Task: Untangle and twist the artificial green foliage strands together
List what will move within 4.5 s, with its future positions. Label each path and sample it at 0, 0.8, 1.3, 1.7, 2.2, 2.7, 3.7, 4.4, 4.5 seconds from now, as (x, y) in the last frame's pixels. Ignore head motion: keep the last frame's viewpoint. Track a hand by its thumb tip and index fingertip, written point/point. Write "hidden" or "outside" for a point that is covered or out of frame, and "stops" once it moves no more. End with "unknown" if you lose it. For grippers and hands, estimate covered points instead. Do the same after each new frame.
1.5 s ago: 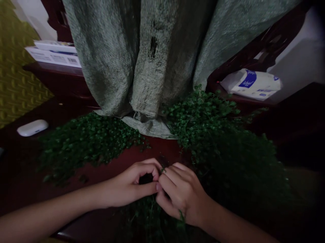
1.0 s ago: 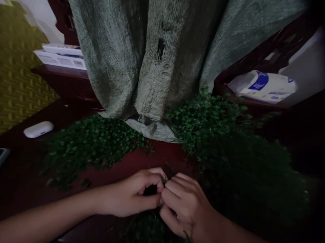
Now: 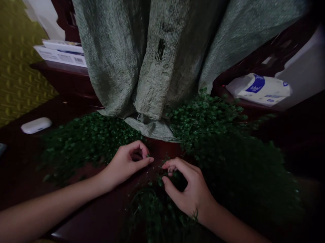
artificial green foliage sprig: (156, 206) (157, 202) (158, 202) (154, 210) (152, 212) (149, 216) stops
left hand: (154, 160)/(147, 159) (150, 154)/(153, 150) (146, 155)/(152, 150) (160, 175)/(160, 161) (161, 175)/(156, 183) (155, 181)/(151, 187) (155, 175)/(151, 182) (157, 177)/(154, 183) (157, 176)/(154, 183)
right hand: (169, 178)/(164, 171) (172, 168)/(171, 163) (168, 173)/(165, 169) (166, 180)/(159, 178) (165, 178)/(157, 175) (159, 188)/(156, 185) (161, 181)/(158, 176) (162, 179)/(156, 177) (163, 178)/(156, 176)

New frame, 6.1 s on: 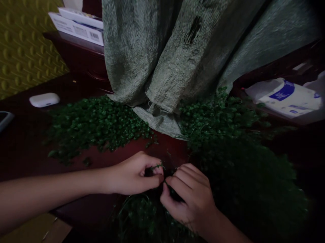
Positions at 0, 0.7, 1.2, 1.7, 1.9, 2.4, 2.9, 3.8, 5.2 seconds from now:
artificial green foliage sprig: (149, 213) (151, 201) (159, 197) (159, 195) (158, 197) (160, 198) (157, 205) (157, 208) (152, 217)
left hand: (160, 177)/(156, 184) (158, 160)/(156, 165) (163, 160)/(166, 169) (162, 171)/(167, 163) (164, 170)/(167, 163) (166, 164)/(164, 159) (165, 177)/(165, 176) (163, 179)/(169, 175) (162, 185)/(157, 189)
right hand: (168, 181)/(166, 192) (173, 192)/(172, 207) (190, 165)/(191, 156) (178, 167)/(177, 166) (168, 172)/(170, 170) (173, 170)/(167, 167) (167, 174)/(162, 167) (173, 174)/(168, 172) (168, 191)/(162, 203)

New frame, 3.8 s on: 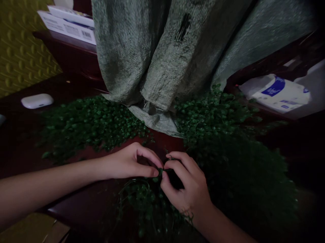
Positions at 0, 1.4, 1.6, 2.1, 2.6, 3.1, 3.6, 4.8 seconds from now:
artificial green foliage sprig: (152, 204) (149, 213) (154, 205) (160, 193) (157, 197) (157, 200) (155, 201) (153, 204)
left hand: (159, 176)/(165, 172) (158, 182)/(153, 186) (157, 169)/(155, 175) (152, 140)/(148, 138) (161, 162)/(163, 158) (159, 167)/(162, 167) (161, 165)/(164, 164) (161, 166)/(163, 167)
right hand: (169, 171)/(163, 169) (163, 187)/(158, 199) (171, 174)/(166, 185) (177, 165)/(170, 165) (168, 168)/(164, 165) (167, 171)/(162, 168) (163, 171)/(162, 167) (162, 172)/(160, 173)

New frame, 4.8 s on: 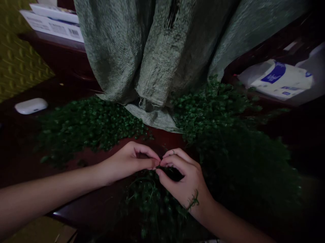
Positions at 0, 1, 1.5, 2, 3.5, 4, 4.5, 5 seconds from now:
artificial green foliage sprig: (154, 200) (155, 203) (153, 213) (157, 204) (155, 201) (155, 200) (154, 202) (154, 203)
left hand: (160, 163)/(162, 164) (159, 170)/(162, 170) (154, 176)/(155, 179) (154, 164)/(153, 172) (152, 147)/(154, 150) (154, 160)/(157, 164) (156, 168)/(161, 165) (159, 167)/(158, 167)
right hand: (162, 169)/(159, 169) (166, 171)/(161, 174) (162, 180)/(154, 179) (168, 169)/(161, 170) (163, 170)/(153, 167) (160, 170)/(153, 170) (163, 167)/(158, 166) (161, 172)/(157, 171)

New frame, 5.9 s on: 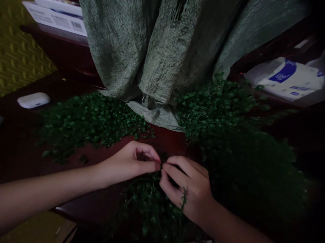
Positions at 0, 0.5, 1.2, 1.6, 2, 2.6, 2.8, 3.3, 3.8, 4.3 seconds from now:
artificial green foliage sprig: (153, 204) (153, 210) (154, 212) (156, 210) (155, 201) (157, 195) (158, 192) (159, 195) stops
left hand: (161, 167)/(159, 167) (156, 172)/(156, 178) (158, 176)/(159, 182) (158, 172)/(160, 179) (159, 160)/(160, 167) (151, 140)/(151, 132) (157, 148)/(155, 144) (157, 163)/(154, 164) (161, 159)/(160, 165) (163, 161)/(164, 166)
right hand: (165, 171)/(162, 175) (166, 176)/(161, 183) (165, 181)/(164, 193) (172, 174)/(166, 183) (170, 170)/(164, 171) (171, 165)/(166, 163) (172, 163)/(166, 161) (171, 162)/(165, 161) (167, 169)/(161, 158) (169, 165)/(165, 161)

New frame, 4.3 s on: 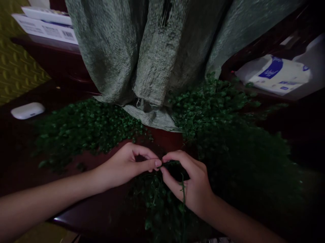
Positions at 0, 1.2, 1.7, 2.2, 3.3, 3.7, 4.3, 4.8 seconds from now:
artificial green foliage sprig: (159, 198) (156, 216) (159, 213) (159, 203) (160, 192) (156, 199) (161, 202) (163, 198)
left hand: (161, 163)/(162, 168) (157, 180)/(162, 187) (155, 177)/(160, 183) (151, 144)/(148, 143) (151, 156)/(157, 141) (145, 158)/(154, 148) (155, 172)/(166, 168) (159, 166)/(164, 165)
right hand: (167, 167)/(162, 164) (165, 185)/(169, 192) (168, 174)/(173, 182) (167, 168)/(169, 172) (176, 167)/(175, 150) (169, 167)/(163, 163) (176, 163)/(166, 164) (178, 160)/(169, 161)

